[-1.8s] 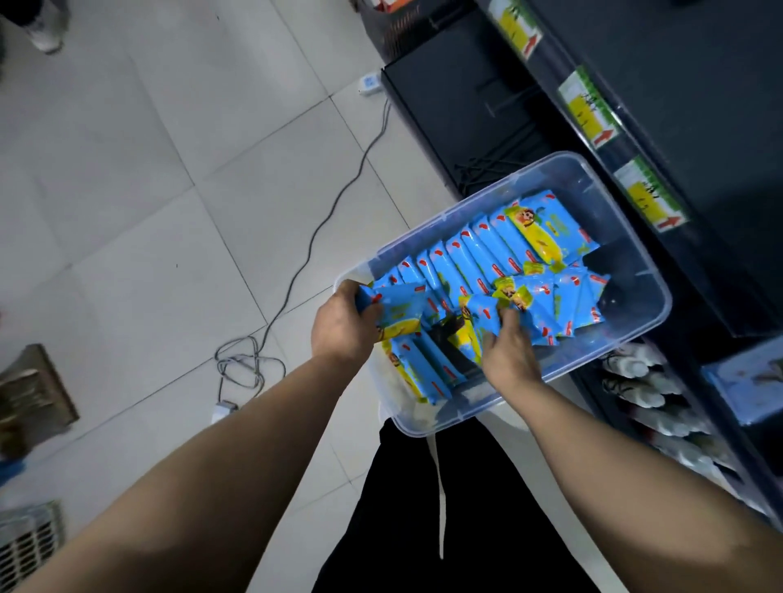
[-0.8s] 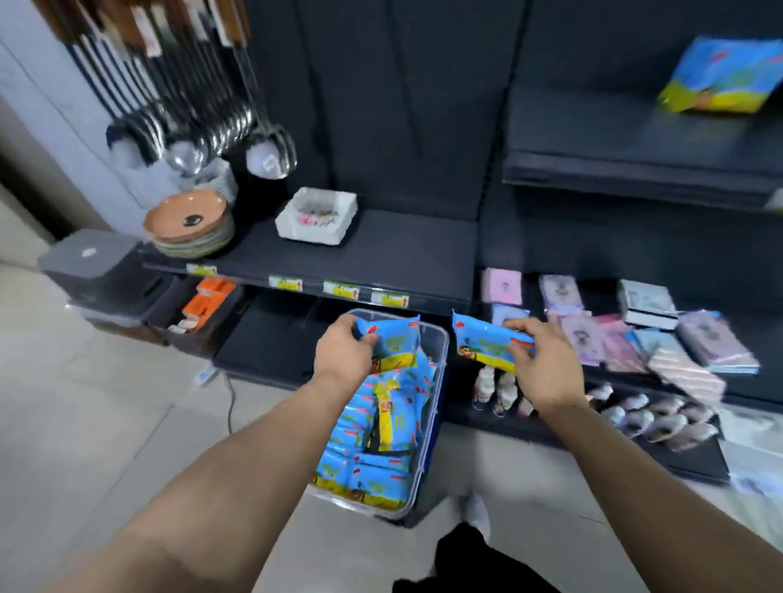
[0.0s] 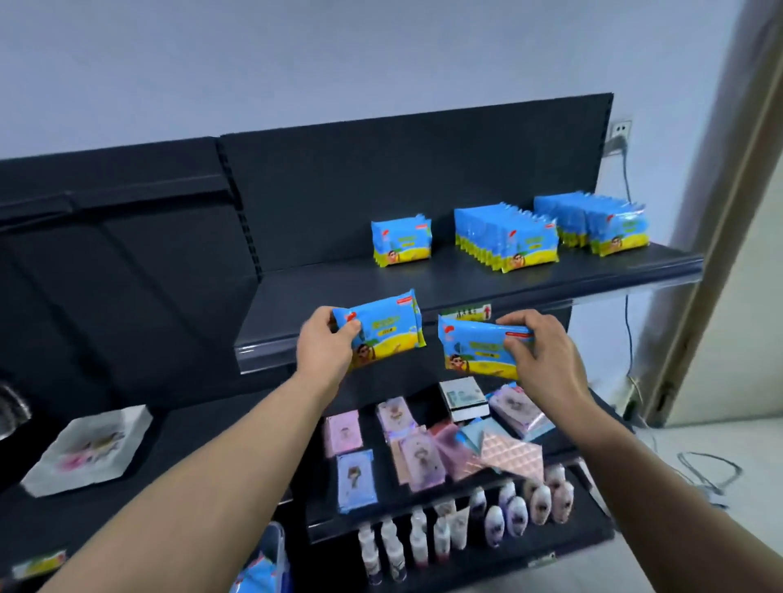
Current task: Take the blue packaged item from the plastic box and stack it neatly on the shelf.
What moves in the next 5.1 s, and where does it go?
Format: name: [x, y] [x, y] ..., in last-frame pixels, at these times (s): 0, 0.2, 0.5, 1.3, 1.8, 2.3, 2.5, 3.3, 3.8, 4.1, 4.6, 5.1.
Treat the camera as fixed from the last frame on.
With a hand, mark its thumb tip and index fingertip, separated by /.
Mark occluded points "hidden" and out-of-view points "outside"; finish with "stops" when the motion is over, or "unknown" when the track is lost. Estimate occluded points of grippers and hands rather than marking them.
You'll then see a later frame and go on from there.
blue and yellow wipes pack: [383, 328] [400, 278] [409, 255] [410, 230] [403, 230] [406, 226] [406, 226] hidden hidden hidden hidden hidden
blue and yellow wipes pack: [481, 347] [512, 296] [490, 264] [420, 248] [408, 251] stops
left hand: [352, 316]/[349, 319] [371, 268]/[369, 270] [384, 246]/[387, 244] [382, 228]/[370, 234] [407, 257]/[387, 246] [399, 254]/[360, 247] [385, 263]/[368, 257] outside outside outside outside outside
right hand: [510, 337]/[499, 323] [536, 287]/[526, 274] [509, 255]/[503, 245] [434, 235]/[427, 229] [422, 241]/[433, 219] [432, 252]/[434, 243] [419, 265]/[414, 258] [239, 513]/[230, 509] outside outside [280, 570]/[272, 574] [262, 580]/[254, 586]

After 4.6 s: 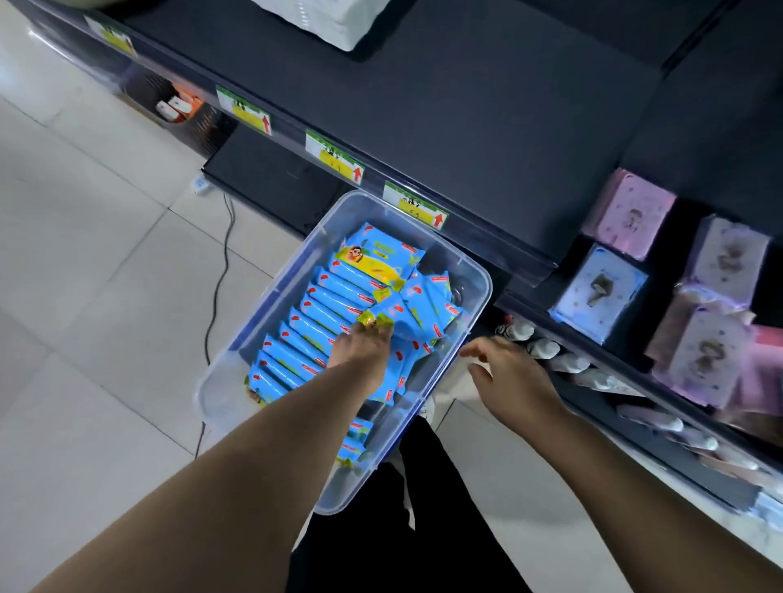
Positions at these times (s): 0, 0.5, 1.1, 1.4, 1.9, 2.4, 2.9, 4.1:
blue and yellow wipes pack: hidden hidden [339, 421] [339, 421] [317, 416] [241, 391] [227, 378] hidden
blue and yellow wipes pack: hidden hidden [331, 441] [331, 441] [331, 441] [317, 432] [351, 373] hidden
left hand: [365, 357]/[384, 316] [361, 381]/[374, 357] [332, 384]/[344, 381] [326, 404]/[331, 396] [299, 413]/[302, 393] [219, 398]/[216, 378] [213, 385]/[212, 369] unknown
right hand: [474, 361]/[461, 350] [449, 348]/[436, 340] [412, 356]/[400, 352] [393, 366]/[382, 362] [370, 392]/[363, 385] [352, 424]/[350, 413] [386, 377]/[391, 357] unknown

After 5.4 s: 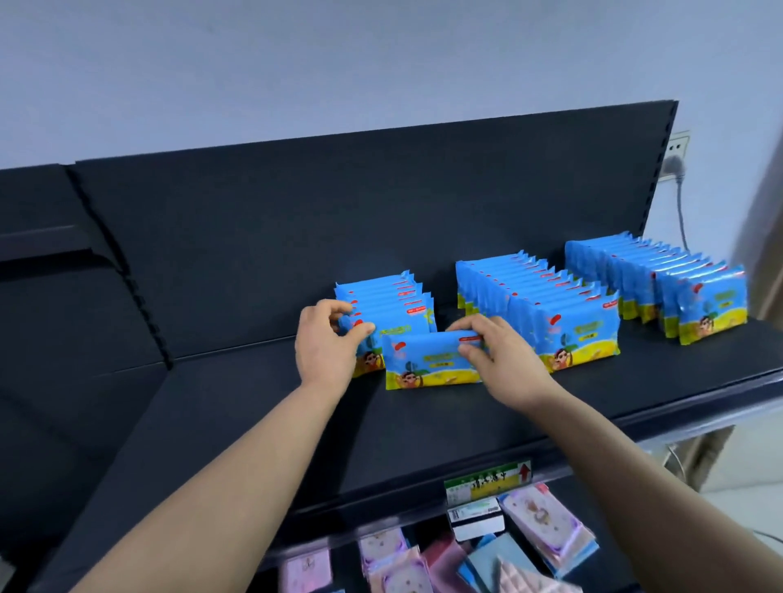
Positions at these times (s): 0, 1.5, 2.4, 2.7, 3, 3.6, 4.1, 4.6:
blue and yellow wipes pack: [389, 335] [432, 348] hidden hidden hidden hidden hidden hidden
blue and yellow wipes pack: [433, 359] [398, 344] stops
left hand: [366, 320]/[349, 307] [322, 519]/[299, 474] unknown
right hand: [462, 340]/[449, 329] [399, 488]/[377, 461] outside outside outside outside outside outside

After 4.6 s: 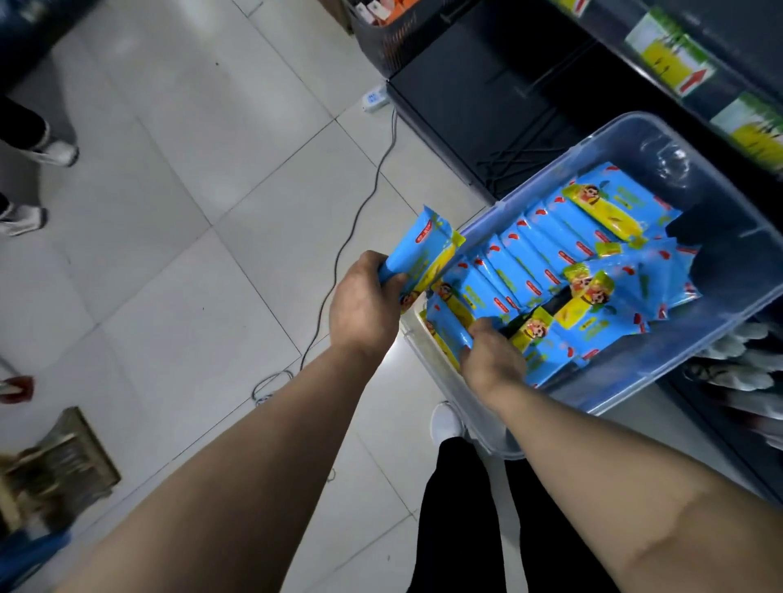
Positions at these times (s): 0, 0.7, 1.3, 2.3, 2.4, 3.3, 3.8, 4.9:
blue and yellow wipes pack: [420, 256] [737, 310] hidden hidden hidden hidden hidden hidden
blue and yellow wipes pack: [450, 329] [782, 421] hidden hidden hidden hidden hidden hidden
left hand: [397, 270]/[389, 265] [625, 260]/[626, 217] unknown
right hand: [471, 344]/[476, 332] outside unknown

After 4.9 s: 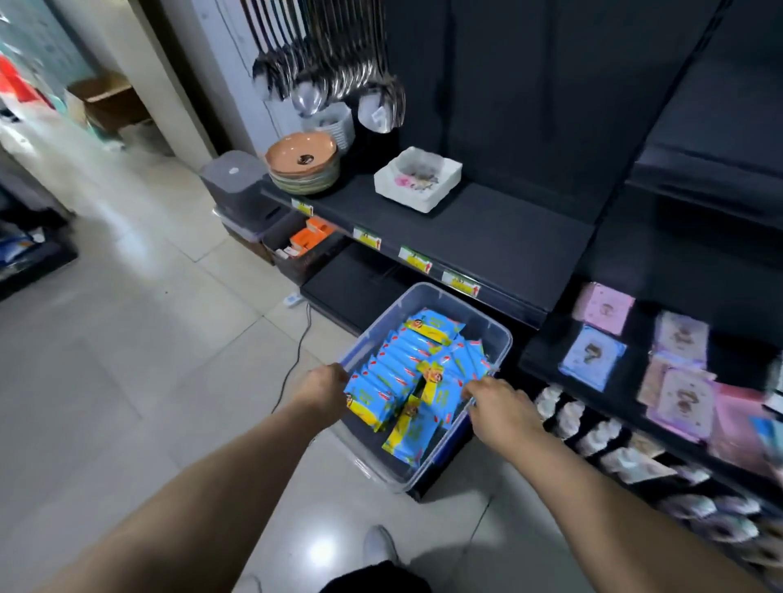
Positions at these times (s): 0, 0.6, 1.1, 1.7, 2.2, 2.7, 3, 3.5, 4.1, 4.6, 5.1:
blue and yellow wipes pack: [367, 402] [367, 402] [374, 402] [328, 360] [317, 365] [311, 363] [337, 358] [464, 341] outside outside outside
blue and yellow wipes pack: [384, 377] [384, 377] [384, 377] [366, 395] [354, 424] [365, 419] [410, 389] [540, 391] outside outside outside
left hand: [340, 392]/[345, 377] [358, 399]/[366, 383] [360, 385]/[363, 380] [311, 363]/[305, 363] [302, 370]/[295, 372] [299, 365]/[292, 367] [316, 362]/[324, 354] [443, 326]/[447, 313] outside outside outside
right hand: [472, 401]/[460, 391] [429, 389]/[424, 385] [435, 389]/[431, 387] [387, 397]/[384, 382] [363, 427]/[375, 412] [376, 416]/[382, 409] [425, 395]/[421, 376] [572, 408]/[567, 385] outside outside outside

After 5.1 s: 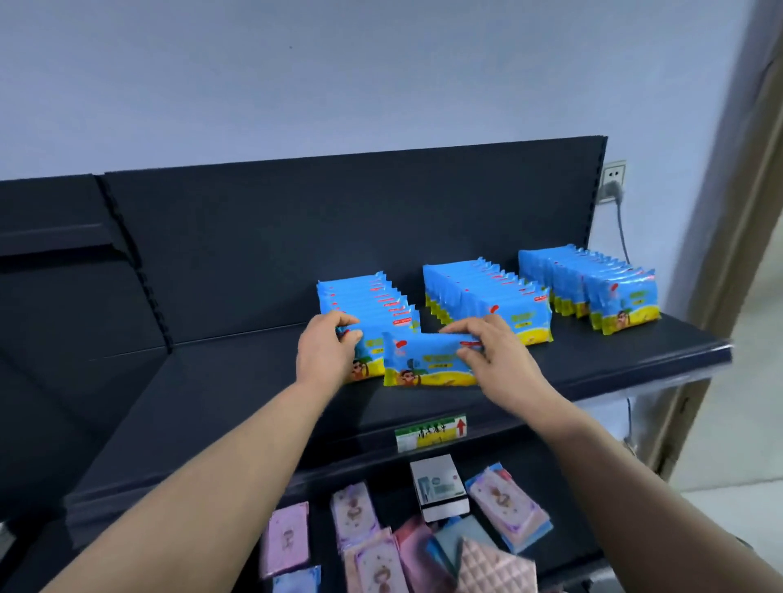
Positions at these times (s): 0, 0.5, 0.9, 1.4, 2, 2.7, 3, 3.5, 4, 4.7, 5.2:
blue and yellow wipes pack: [377, 345] [374, 327] [369, 328] [372, 333] [372, 333] hidden hidden hidden hidden hidden hidden
blue and yellow wipes pack: [431, 359] [383, 354] [378, 351] [382, 355] [382, 355] hidden hidden hidden hidden hidden hidden
left hand: [354, 330]/[355, 323] [378, 383]/[349, 351] [375, 381]/[331, 340] [316, 396]/[303, 376] outside outside outside outside outside outside outside
right hand: [459, 346]/[442, 330] [400, 352]/[434, 297] [401, 361]/[423, 311] [395, 396]/[384, 384] outside outside outside outside outside outside outside

